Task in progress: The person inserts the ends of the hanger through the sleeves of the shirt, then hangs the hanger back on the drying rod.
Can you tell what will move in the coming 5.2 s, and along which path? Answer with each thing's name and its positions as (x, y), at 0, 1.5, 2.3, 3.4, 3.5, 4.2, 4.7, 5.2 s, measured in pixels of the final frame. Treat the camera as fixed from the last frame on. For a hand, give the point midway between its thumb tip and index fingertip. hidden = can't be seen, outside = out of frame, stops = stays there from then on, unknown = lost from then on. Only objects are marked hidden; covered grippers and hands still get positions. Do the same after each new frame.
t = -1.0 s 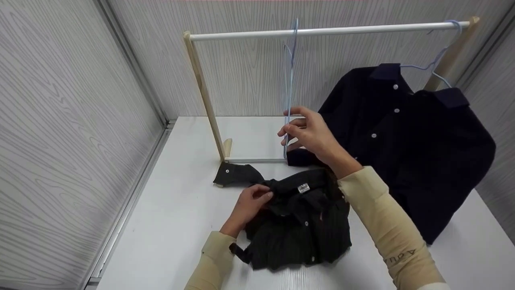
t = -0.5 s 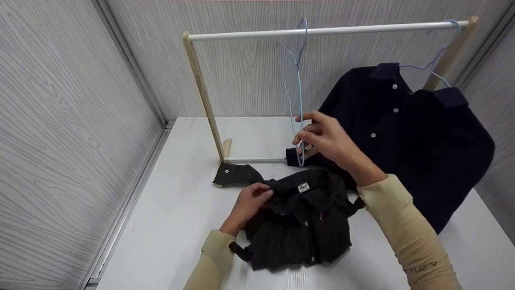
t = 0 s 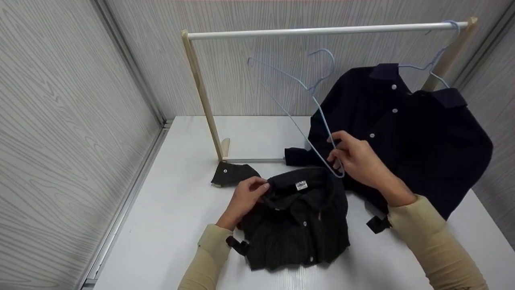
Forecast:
light blue wire hanger: (303, 105) (331, 170) (303, 176) (278, 173) (279, 173) (272, 173) (271, 173) (285, 176)
left hand: (266, 179) (252, 159) (275, 169) (271, 162) (271, 163) (264, 161) (262, 158) (282, 165)
right hand: (326, 143) (385, 168) (352, 177) (330, 186) (325, 185) (331, 175) (342, 168) (331, 168)

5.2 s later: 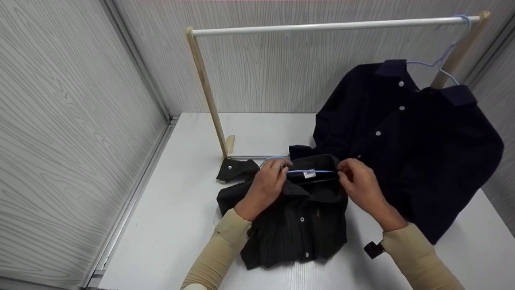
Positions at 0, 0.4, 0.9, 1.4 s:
light blue wire hanger: (288, 173) (299, 174) (301, 169) (314, 156)
black button-up shirt: (293, 213) (293, 215) (296, 214) (298, 203)
left hand: (286, 162) (296, 168) (273, 168) (255, 154)
right hand: (335, 166) (319, 168) (328, 164) (344, 156)

